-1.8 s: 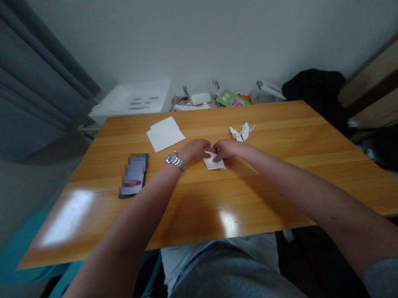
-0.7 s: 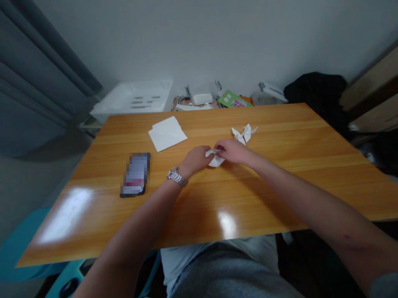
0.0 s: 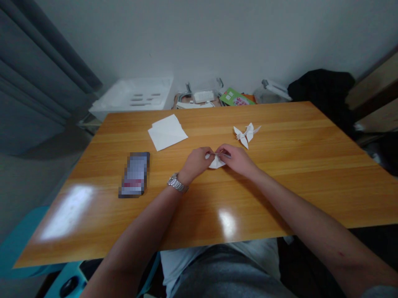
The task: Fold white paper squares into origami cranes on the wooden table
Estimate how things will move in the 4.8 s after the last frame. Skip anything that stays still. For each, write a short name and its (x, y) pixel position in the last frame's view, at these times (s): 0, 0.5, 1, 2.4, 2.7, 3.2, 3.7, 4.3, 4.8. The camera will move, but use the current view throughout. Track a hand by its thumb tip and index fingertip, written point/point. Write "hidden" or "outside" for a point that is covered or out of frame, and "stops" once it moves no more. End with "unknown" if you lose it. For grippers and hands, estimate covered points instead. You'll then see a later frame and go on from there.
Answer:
partly folded white origami paper: (216, 161) (217, 162) (218, 163) (219, 167) (220, 172) (219, 169) (217, 169) (219, 168) (217, 163)
left hand: (214, 155)/(215, 157) (215, 157)/(216, 158) (215, 159)/(215, 159) (217, 160)/(215, 161) (220, 162)/(218, 166) (218, 161)/(215, 166) (216, 160)/(215, 164) (223, 170)/(219, 161) (209, 158)/(215, 154)
right hand: (219, 155)/(216, 155) (221, 157)/(217, 155) (223, 159)/(218, 157) (221, 160)/(222, 161) (221, 163)/(221, 164) (224, 158)/(222, 160) (225, 157)/(222, 162) (221, 161)/(221, 163) (222, 161)/(223, 160)

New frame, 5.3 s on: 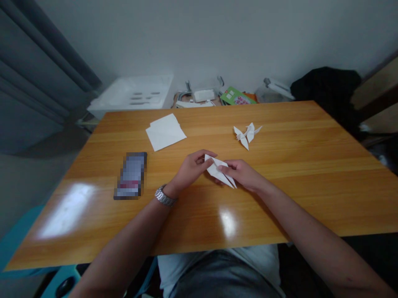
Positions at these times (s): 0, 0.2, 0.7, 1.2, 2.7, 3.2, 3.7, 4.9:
left hand: (215, 160)/(216, 157) (212, 155)/(215, 155) (213, 157)/(213, 156) (213, 156)/(214, 154) (215, 155)/(212, 155) (211, 152)/(212, 151) (212, 152)/(210, 151) (215, 161)/(215, 161)

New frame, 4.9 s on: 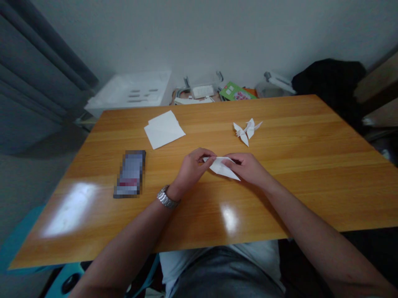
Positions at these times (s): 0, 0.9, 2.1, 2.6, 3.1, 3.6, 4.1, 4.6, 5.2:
partly folded white origami paper: (222, 167) (222, 171) (224, 164) (222, 168) (222, 170) (220, 166) (218, 166) (216, 166) (212, 157)
left hand: (215, 158)/(215, 158) (217, 161)/(215, 161) (203, 144)/(209, 150) (216, 158)/(215, 159) (217, 161)/(216, 161) (213, 158)/(213, 157) (215, 158)/(213, 159) (214, 157)/(213, 159) (208, 152)/(205, 152)
right hand: (222, 161)/(219, 164) (221, 162)/(218, 163) (224, 157)/(223, 159) (222, 160)/(220, 162) (222, 161)/(219, 164) (225, 159)/(222, 161) (227, 157)/(225, 159) (229, 155)/(227, 159) (230, 150)/(226, 155)

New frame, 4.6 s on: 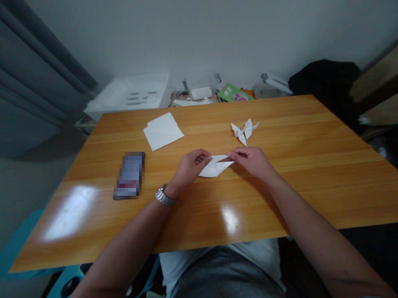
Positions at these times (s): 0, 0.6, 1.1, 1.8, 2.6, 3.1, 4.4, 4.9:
partly folded white origami paper: (215, 166) (211, 158) (217, 155) (219, 163) (218, 166) (218, 166) (218, 160) (220, 161)
left hand: (213, 158)/(212, 160) (207, 153)/(204, 153) (212, 156)/(206, 158) (215, 161)/(215, 156) (216, 164)/(216, 162) (215, 163)/(215, 159) (214, 157)/(214, 152) (221, 165)/(217, 155)
right hand: (228, 155)/(226, 159) (228, 150)/(225, 156) (218, 160)/(219, 152) (225, 160)/(219, 159) (221, 163)/(216, 162) (220, 162)/(216, 161) (225, 159)/(219, 153) (223, 156)/(221, 154)

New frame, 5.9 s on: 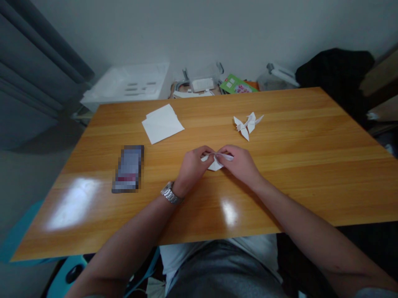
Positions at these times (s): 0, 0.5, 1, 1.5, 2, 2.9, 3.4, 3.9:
partly folded white origami paper: (216, 162) (216, 163) (216, 162) (216, 160) (216, 156) (216, 154) stops
left hand: (214, 156)/(215, 156) (214, 157)/(216, 157) (213, 157)/(216, 154) (212, 157)/(217, 153) (213, 146)/(215, 150) (217, 149)/(215, 152) (212, 146)/(211, 149) (212, 146)/(211, 151)
right hand: (217, 156)/(217, 158) (218, 157)/(218, 159) (219, 156)/(218, 156) (220, 155)/(218, 155) (222, 152)/(218, 152) (221, 152)/(220, 146) (227, 145)/(228, 143) (226, 145)/(228, 144)

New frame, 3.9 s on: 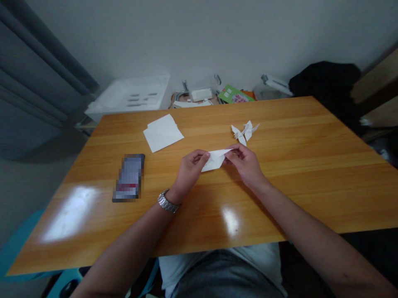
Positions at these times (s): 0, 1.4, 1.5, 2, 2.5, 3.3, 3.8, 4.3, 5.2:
partly folded white origami paper: (215, 160) (214, 175) (214, 175) (215, 176) (215, 177) (216, 178) (216, 179) (216, 177) (213, 176)
left hand: (211, 154)/(210, 159) (219, 162)/(215, 163) (220, 162)/(215, 163) (220, 164)/(215, 164) (220, 165)/(215, 164) (220, 166)/(218, 162) (221, 167)/(219, 164) (221, 168)/(220, 163) (222, 165)/(217, 165)
right hand: (225, 152)/(227, 151) (219, 160)/(219, 158) (219, 160)/(218, 158) (221, 156)/(220, 159) (221, 156)/(219, 160) (221, 157)/(222, 160) (222, 157)/(222, 160) (223, 155)/(224, 159) (223, 155)/(222, 161)

